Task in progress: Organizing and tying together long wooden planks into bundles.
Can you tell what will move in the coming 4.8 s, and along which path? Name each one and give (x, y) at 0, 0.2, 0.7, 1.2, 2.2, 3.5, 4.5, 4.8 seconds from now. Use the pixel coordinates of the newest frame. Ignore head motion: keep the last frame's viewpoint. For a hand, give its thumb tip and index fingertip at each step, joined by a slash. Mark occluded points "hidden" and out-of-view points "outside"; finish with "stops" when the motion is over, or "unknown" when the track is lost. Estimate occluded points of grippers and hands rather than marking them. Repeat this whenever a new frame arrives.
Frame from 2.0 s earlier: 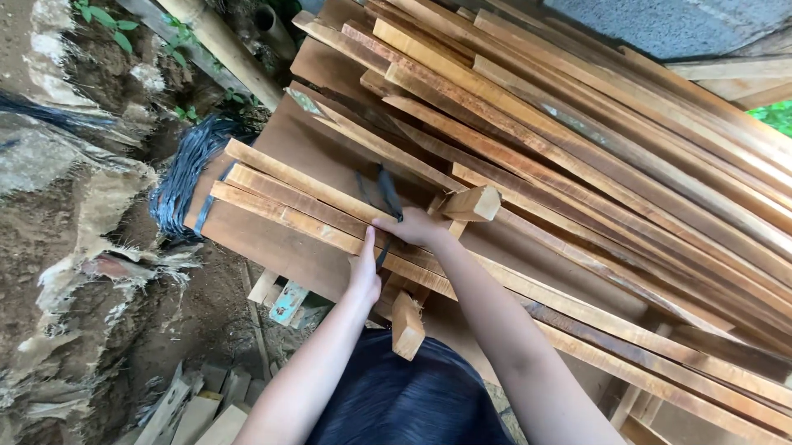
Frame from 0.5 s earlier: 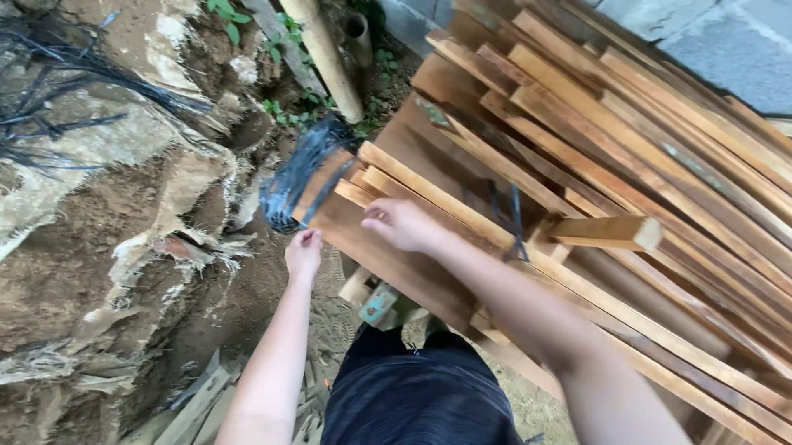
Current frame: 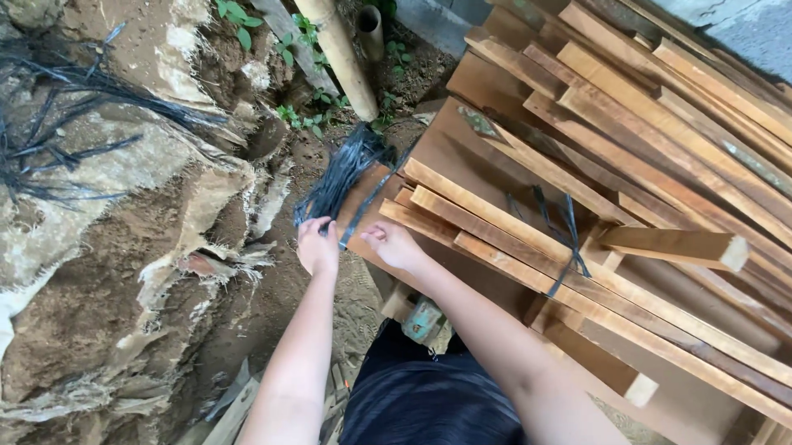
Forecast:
black plastic tying strip: (371, 198) (371, 198) (366, 207) (473, 234) outside outside stops
bundle of long wooden planks: (662, 329) (662, 329) (662, 329) (662, 329) (604, 319) (613, 351) (603, 351) (600, 349)
left hand: (335, 225)/(330, 222) (341, 225)/(331, 220) (354, 240)/(352, 238) (437, 282)/(434, 280) (709, 431)/(709, 366) outside/(767, 412) outside/(787, 424) outside/(786, 426)
right hand: (362, 238)/(366, 234) (364, 234)/(367, 231) (353, 218)/(363, 216) (466, 216)/(461, 227) outside outside/(758, 442) outside outside

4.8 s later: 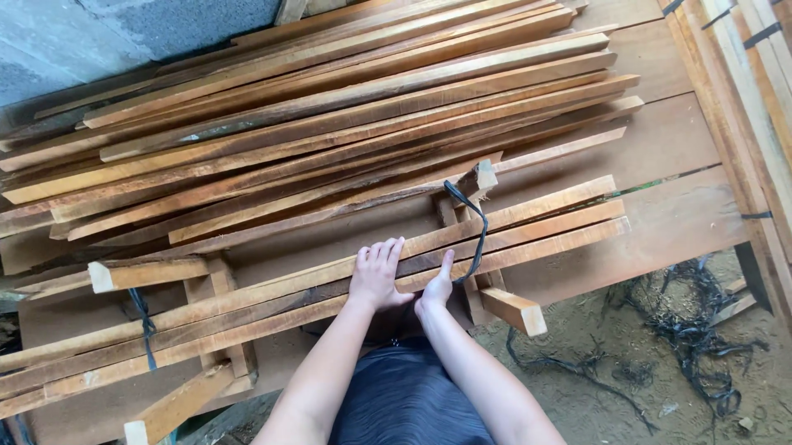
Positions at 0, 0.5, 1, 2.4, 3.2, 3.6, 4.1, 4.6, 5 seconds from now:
black plastic tying strip: (465, 277) (465, 277) (465, 277) (465, 277) (465, 277) (472, 317) (472, 354) (435, 321) (418, 333)
left hand: (410, 296)/(401, 238) (410, 296)/(400, 239) (426, 261)/(412, 241) (421, 279)/(414, 224) (406, 295)/(409, 234) stops
right hand: (452, 244)/(439, 254) (476, 236)/(457, 257) (475, 227)/(455, 259) (484, 233)/(464, 251) (478, 248)/(459, 258) (487, 310)/(468, 310) (489, 371)/(487, 373) (438, 332)/(433, 318) (464, 296)/(449, 298)

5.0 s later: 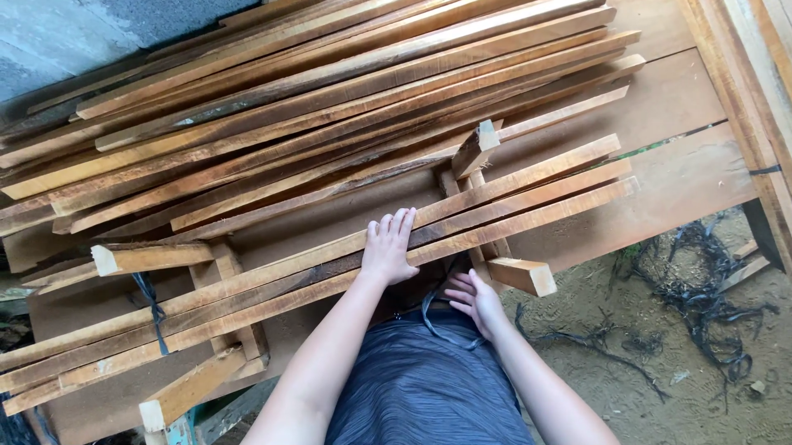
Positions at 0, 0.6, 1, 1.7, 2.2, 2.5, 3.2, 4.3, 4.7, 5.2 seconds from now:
black plastic tying strip: (428, 309) (427, 307) (437, 307) (425, 313) (421, 205) (415, 204) (414, 240) (414, 191) (396, 190) (387, 203)
left hand: (412, 270)/(411, 209) (414, 271)/(412, 210) (398, 212)/(392, 207) (414, 209)/(400, 225) (407, 198)/(408, 220) (402, 200)/(407, 194) (404, 204)/(409, 208) (402, 192)/(402, 194) (403, 198)/(407, 198) (395, 199)/(400, 211)
right hand: (472, 270)/(457, 274) (429, 264)/(432, 259) (428, 261)/(431, 257) (427, 261)/(419, 260) (422, 266)/(413, 269) (427, 282)/(425, 292) (427, 247)/(431, 264) (414, 216)/(407, 207) (400, 209)/(396, 214) (398, 206)/(394, 216)

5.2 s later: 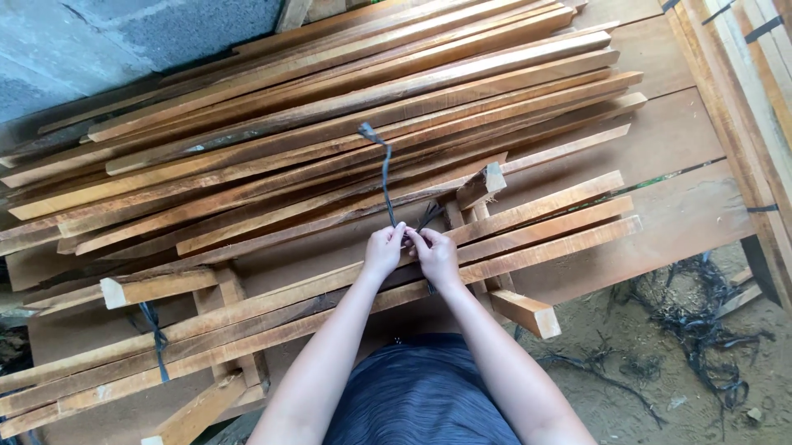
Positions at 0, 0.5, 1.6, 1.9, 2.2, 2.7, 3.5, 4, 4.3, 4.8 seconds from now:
black plastic tying strip: (398, 227) (403, 228) (408, 233) (408, 235) (409, 239) (408, 230) (411, 246) stops
right hand: (410, 233)/(406, 243) (417, 224)/(410, 234) (425, 245)/(415, 232) (425, 244)/(421, 243) (420, 253)/(414, 251) (418, 236)/(410, 230) (419, 272)/(420, 275) (418, 270)/(418, 272) (414, 264)/(413, 264) (410, 267)/(413, 270)

